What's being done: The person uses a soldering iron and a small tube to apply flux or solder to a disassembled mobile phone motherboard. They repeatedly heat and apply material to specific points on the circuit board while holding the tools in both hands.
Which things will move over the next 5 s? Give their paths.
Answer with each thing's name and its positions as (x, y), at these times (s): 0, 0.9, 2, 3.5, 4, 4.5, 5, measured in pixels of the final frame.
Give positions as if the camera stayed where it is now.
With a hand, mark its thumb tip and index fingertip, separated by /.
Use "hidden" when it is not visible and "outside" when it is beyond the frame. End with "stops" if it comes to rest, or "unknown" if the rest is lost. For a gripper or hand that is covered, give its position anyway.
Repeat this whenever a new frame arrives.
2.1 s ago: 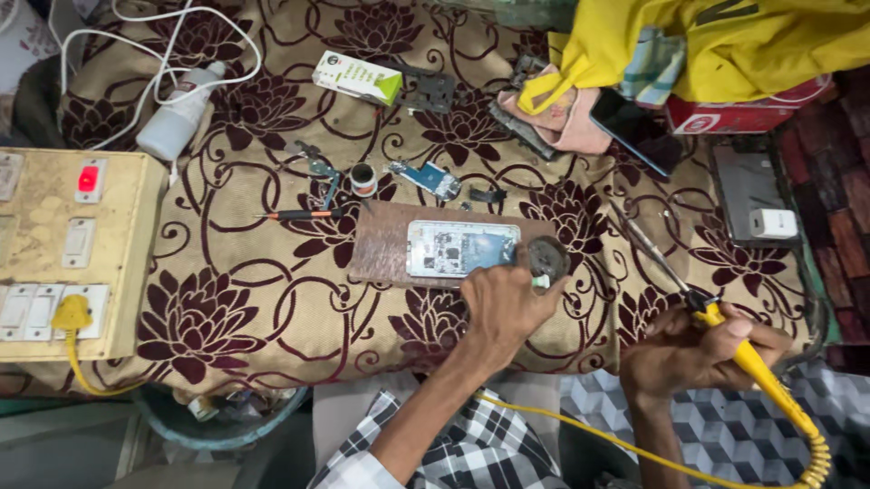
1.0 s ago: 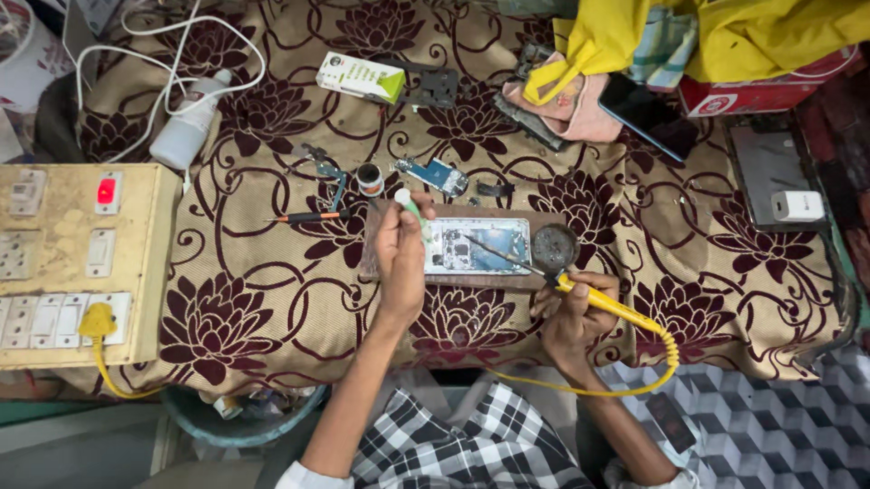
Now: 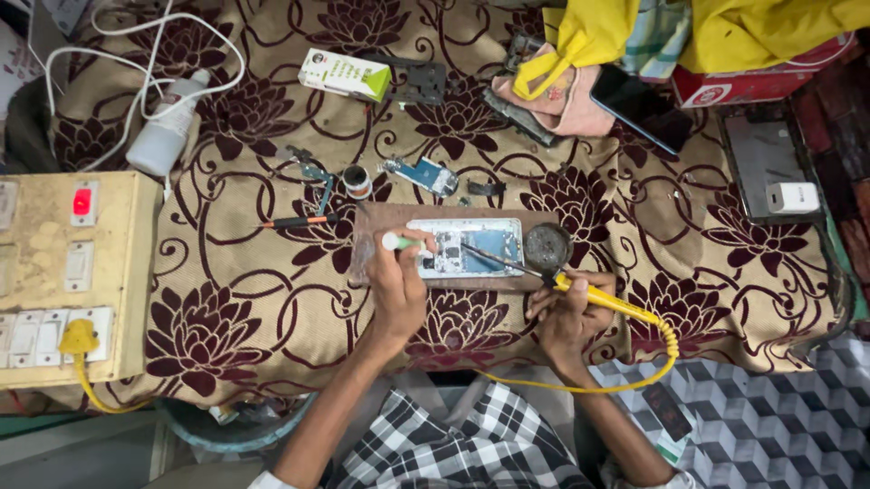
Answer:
right hand: (582, 281)/(572, 276) (581, 272)/(574, 269) (579, 276)/(574, 282) (570, 268)/(571, 274) (579, 278)/(578, 283) stops

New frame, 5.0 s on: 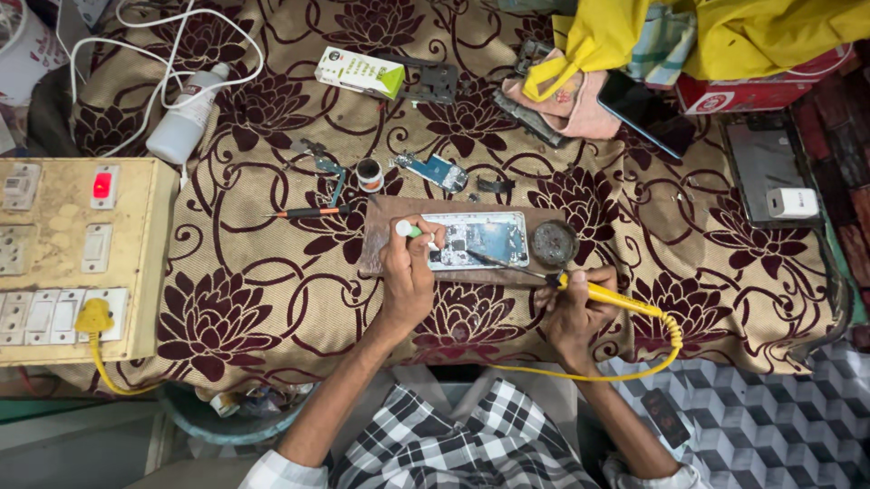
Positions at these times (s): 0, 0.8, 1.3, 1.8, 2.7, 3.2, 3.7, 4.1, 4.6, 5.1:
yellow soldering iron: (563, 281) (554, 278) (555, 293) (562, 292) (560, 295) (535, 307) (549, 305) (546, 330) (544, 323) (539, 327)
left hand: (422, 231)/(429, 232) (415, 229)/(424, 227) (414, 233)/(424, 231) (416, 230)/(424, 232) (416, 237)/(424, 228) (414, 233)/(421, 227) stops
right hand: (581, 275)/(578, 281) (567, 256)/(565, 277) (577, 286)/(572, 297) (584, 286)/(575, 294) (572, 275)/(574, 302) (523, 291)/(528, 279) (533, 283)/(539, 278) (541, 312)/(543, 328) (537, 309)/(535, 311) (540, 305)/(543, 332)

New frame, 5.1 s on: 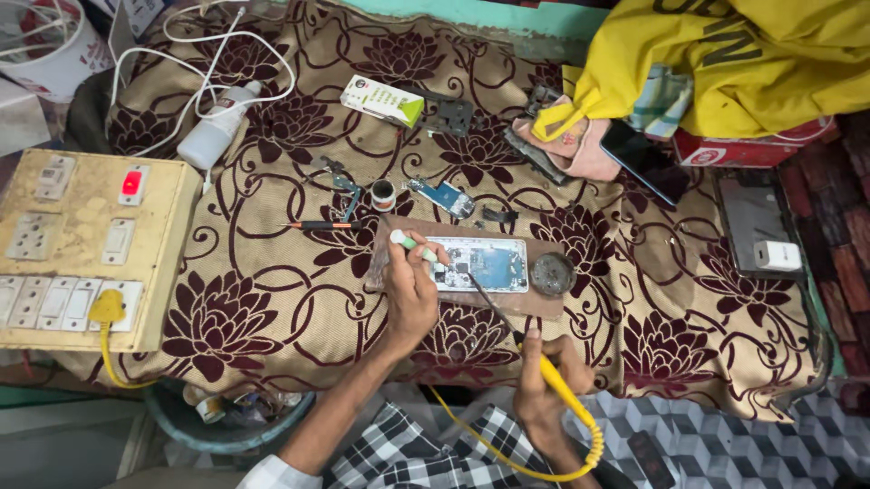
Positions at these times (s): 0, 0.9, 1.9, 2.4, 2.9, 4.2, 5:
yellow soldering iron: (533, 353) (537, 357) (537, 337) (543, 331) (584, 318) (562, 308) (563, 308)
right hand: (535, 332)/(536, 358) (538, 336)/(540, 361) (534, 325)/(543, 343) (551, 312)/(552, 336) (586, 334)/(589, 319) (580, 305)/(574, 306) (579, 303)/(576, 305)

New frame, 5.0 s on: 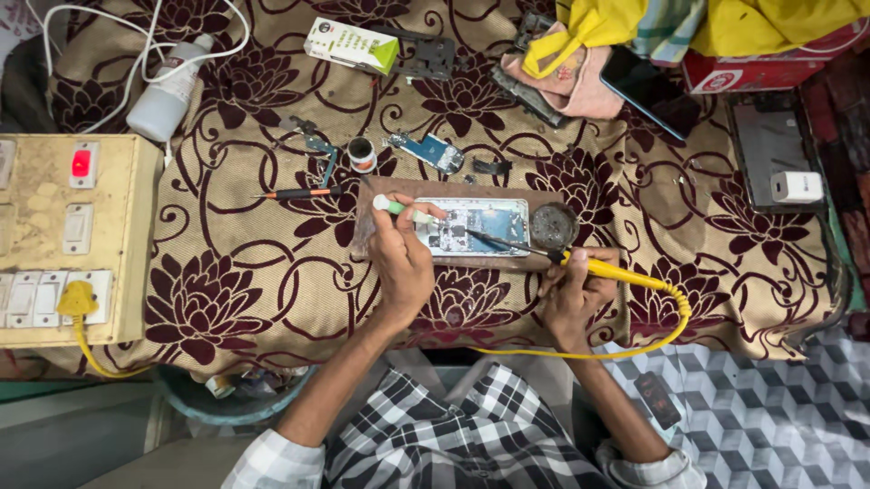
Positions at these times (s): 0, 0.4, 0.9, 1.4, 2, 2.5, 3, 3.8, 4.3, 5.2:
small green and white tube: (400, 209) (399, 209) (392, 199) (387, 204) (387, 202) (395, 197) (391, 197) (400, 191) (397, 192) (395, 205)
left hand: (408, 207)/(412, 204) (407, 212)/(412, 206) (397, 206)/(397, 190) (396, 207)/(400, 196) (370, 188)/(396, 196) (389, 185)/(403, 191) (385, 187)/(401, 196) (407, 194)/(407, 178) (399, 188)/(414, 194) (395, 200)/(410, 207)

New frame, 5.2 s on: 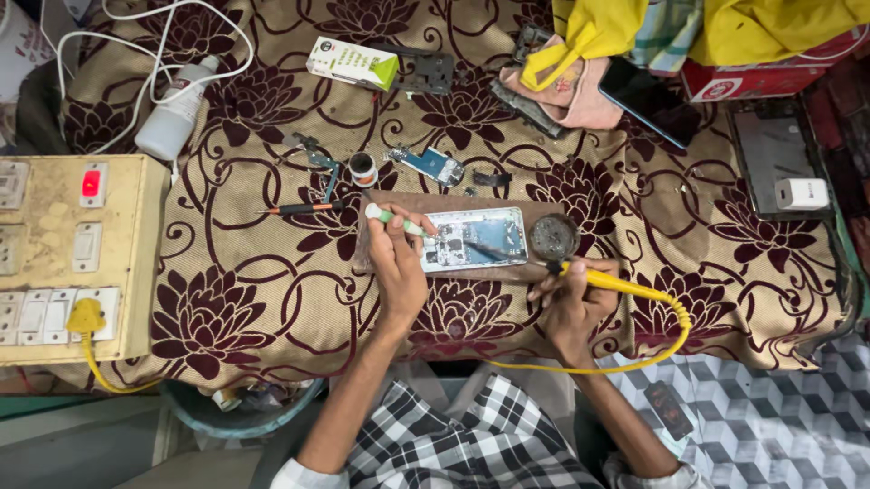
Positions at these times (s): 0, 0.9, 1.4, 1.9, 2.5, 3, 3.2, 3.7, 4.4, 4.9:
left hand: (394, 215)/(408, 222) (408, 226)/(419, 231) (408, 229)/(421, 227) (396, 225)/(411, 226) (398, 222)/(409, 229) (397, 223)/(408, 229) (397, 223)/(408, 229) (393, 228)/(408, 229) (415, 227)/(426, 228) (404, 226)/(417, 226)
right hand: (582, 264)/(575, 264) (585, 261)/(579, 265) (572, 264)/(567, 257) (575, 262)/(570, 263) (574, 259)/(570, 260) (581, 258)/(571, 258) (571, 256)/(566, 258) (600, 265)/(590, 265) (577, 268)/(572, 261) (572, 266)/(569, 262)

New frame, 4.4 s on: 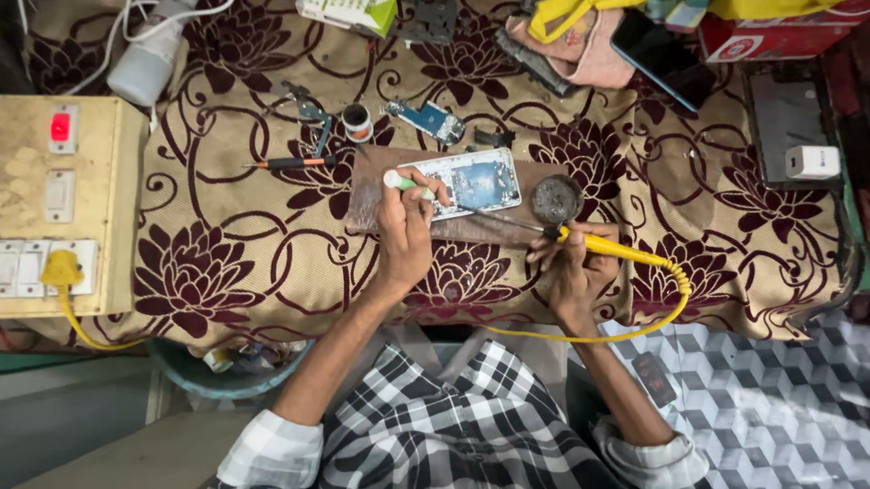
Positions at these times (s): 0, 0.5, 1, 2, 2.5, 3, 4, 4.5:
small green and white tube: (408, 185) (394, 184) (397, 183) (400, 183) (384, 159) (398, 165) (404, 151) (395, 144)
left hand: (413, 185)/(425, 187) (401, 184)/(415, 185) (404, 183)/(416, 185) (405, 183)/(419, 182) (385, 161)/(403, 143) (403, 168)/(421, 160) (407, 151)/(418, 142) (395, 144)/(413, 139)
right hand: (580, 235)/(574, 228) (574, 233)/(571, 229) (572, 236)/(572, 230) (592, 230)/(586, 233) (595, 237)/(587, 233) (601, 238)/(593, 234) (597, 237)/(589, 231) (587, 239)/(584, 230)

